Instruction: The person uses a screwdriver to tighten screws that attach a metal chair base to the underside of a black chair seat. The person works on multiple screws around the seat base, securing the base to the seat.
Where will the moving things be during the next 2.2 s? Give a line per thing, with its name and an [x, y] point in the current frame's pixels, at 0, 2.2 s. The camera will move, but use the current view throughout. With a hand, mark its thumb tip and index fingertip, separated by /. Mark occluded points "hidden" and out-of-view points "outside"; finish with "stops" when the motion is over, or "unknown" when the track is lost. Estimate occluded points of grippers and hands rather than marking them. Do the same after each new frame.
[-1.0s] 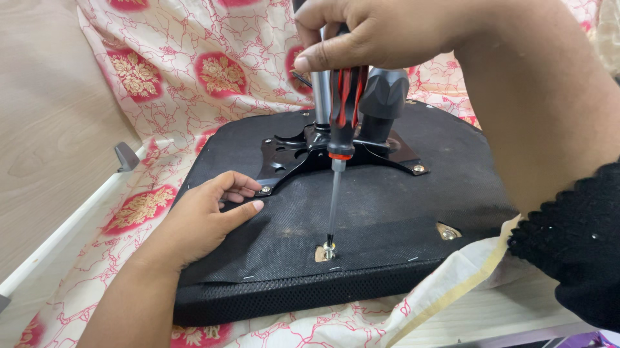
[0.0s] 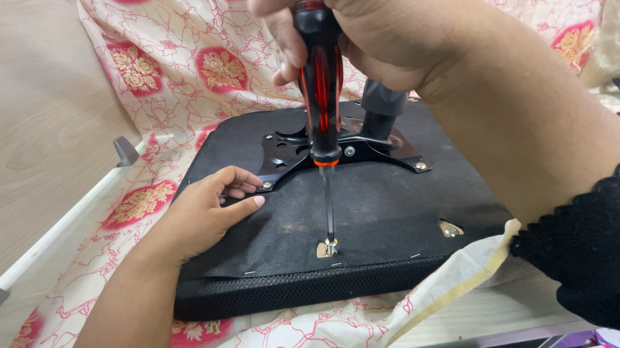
right hand: outside/[272, 26] [275, 68]/[304, 72]

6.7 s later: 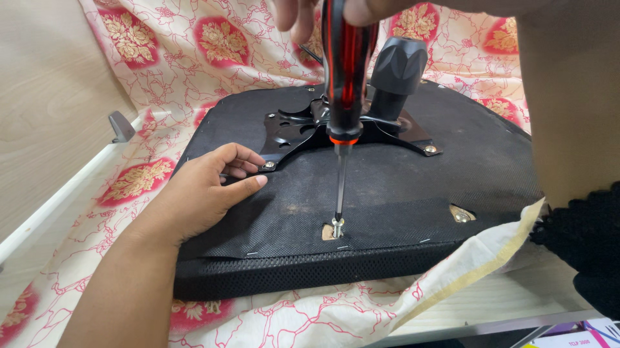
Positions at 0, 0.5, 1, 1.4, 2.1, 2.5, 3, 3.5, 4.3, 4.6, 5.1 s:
red and black screwdriver: hidden [345, 110] [346, 107] [353, 108] [350, 100] [342, 98] [349, 98] [338, 96] [322, 98] [326, 97] [384, 65]
left hand: [263, 183]/[259, 169] [263, 183]/[259, 169] [263, 183]/[259, 168] [261, 178]/[259, 165] [263, 178]/[260, 165] [264, 178]/[261, 165] [266, 178]/[263, 165] [264, 177]/[261, 164] [263, 176]/[260, 164] [265, 175]/[261, 163] [342, 231]/[346, 216]

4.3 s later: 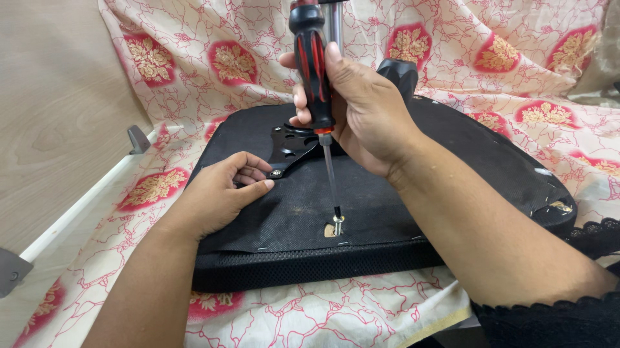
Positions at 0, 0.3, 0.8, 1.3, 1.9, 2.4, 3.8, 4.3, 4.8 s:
red and black screwdriver: [321, 114] [324, 113] [376, 83] [377, 84] [375, 86] [374, 89] stops
left hand: [271, 185]/[267, 174] [272, 185]/[269, 173] [343, 233]/[347, 219] [349, 235]/[318, 229] [350, 237]/[337, 232] [349, 236]/[351, 222] [354, 236]/[325, 230] [343, 232]/[344, 228] [354, 229]/[327, 225]
right hand: [338, 44]/[290, 63] [307, 69]/[298, 88] [389, 32]/[378, 41] [386, 40]/[378, 52] [383, 43]/[375, 53] [379, 44]/[373, 56] [374, 50]/[368, 61] stops

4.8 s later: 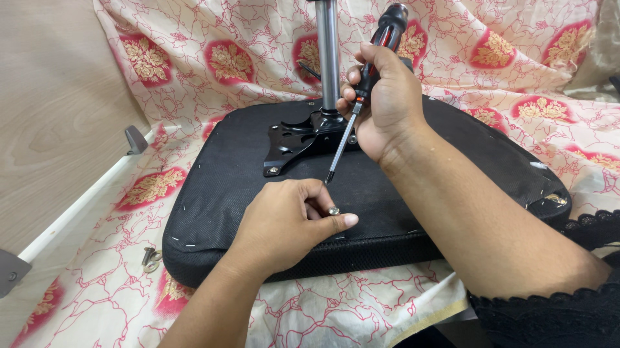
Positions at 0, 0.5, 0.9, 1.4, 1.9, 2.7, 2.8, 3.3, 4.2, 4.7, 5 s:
red and black screwdriver: [364, 87] [364, 87] [365, 86] [366, 85] [367, 86] [366, 86] [366, 86] [390, 71] [466, 102] [489, 103] [488, 103]
silver screw: [333, 212] [333, 214] [336, 209] [332, 212] [335, 209] [334, 209] [336, 208] [335, 195] [336, 167] [337, 151] [337, 151]
left hand: [350, 224]/[323, 221] [337, 228]/[341, 224] [348, 225]/[326, 218] [343, 225]/[338, 221] [346, 218]/[342, 209] [348, 217]/[331, 213] [350, 207]/[328, 208] [344, 198]/[323, 197] [468, 75]/[450, 56] [485, 115]/[476, 59] [484, 115]/[478, 56]
right hand: [367, 47]/[361, 58] [367, 46]/[361, 56] [369, 44]/[363, 56] [372, 42]/[365, 54] [372, 43]/[367, 55] [372, 43]/[365, 57] [372, 43]/[366, 56] [403, 23]/[393, 37] [472, 53]/[447, 53] [513, 54]/[492, 58] [513, 57]/[491, 47]

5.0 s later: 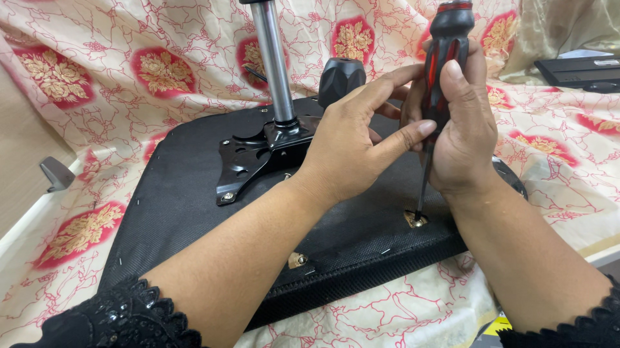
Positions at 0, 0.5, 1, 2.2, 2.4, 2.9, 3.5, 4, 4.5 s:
red and black screwdriver: [435, 116] [425, 119] [425, 120] [435, 121] [425, 121] [429, 119] [415, 123] [409, 125] [418, 117]
left hand: [432, 131]/[421, 67] [432, 133]/[418, 86] [445, 135]/[421, 113] [452, 48]/[463, 24] [450, 43]/[441, 25] [458, 43]/outside [454, 38]/[416, 16] [434, 27]/[411, 14] [432, 41]/[477, 10]
right hand: [454, 69]/[433, 55] [444, 73]/[421, 50] [432, 67]/[434, 45] [480, 71]/[450, 75] [447, 99]/[433, 112] [432, 122]/[417, 130] [428, 124]/[418, 135] [425, 124]/[420, 142] [423, 128]/[410, 132]

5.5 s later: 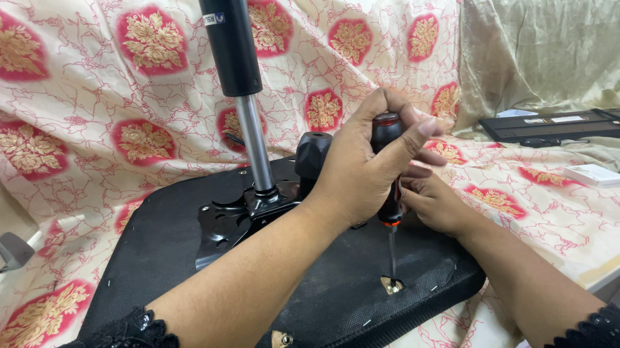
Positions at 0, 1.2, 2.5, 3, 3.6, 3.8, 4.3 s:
red and black screwdriver: [390, 204] [392, 199] [402, 198] [388, 207] [395, 222] [397, 203] [396, 198]
left hand: [426, 125]/[412, 125] [420, 129]/[390, 125] [428, 137]/[431, 113] [423, 135]/[384, 127] [407, 135]/[406, 131] [406, 118]/[419, 134] [429, 140]/[413, 122]
right hand: [398, 188]/[391, 171] [392, 192]/[385, 200] [393, 194]/[382, 197] [395, 189]/[386, 196] stops

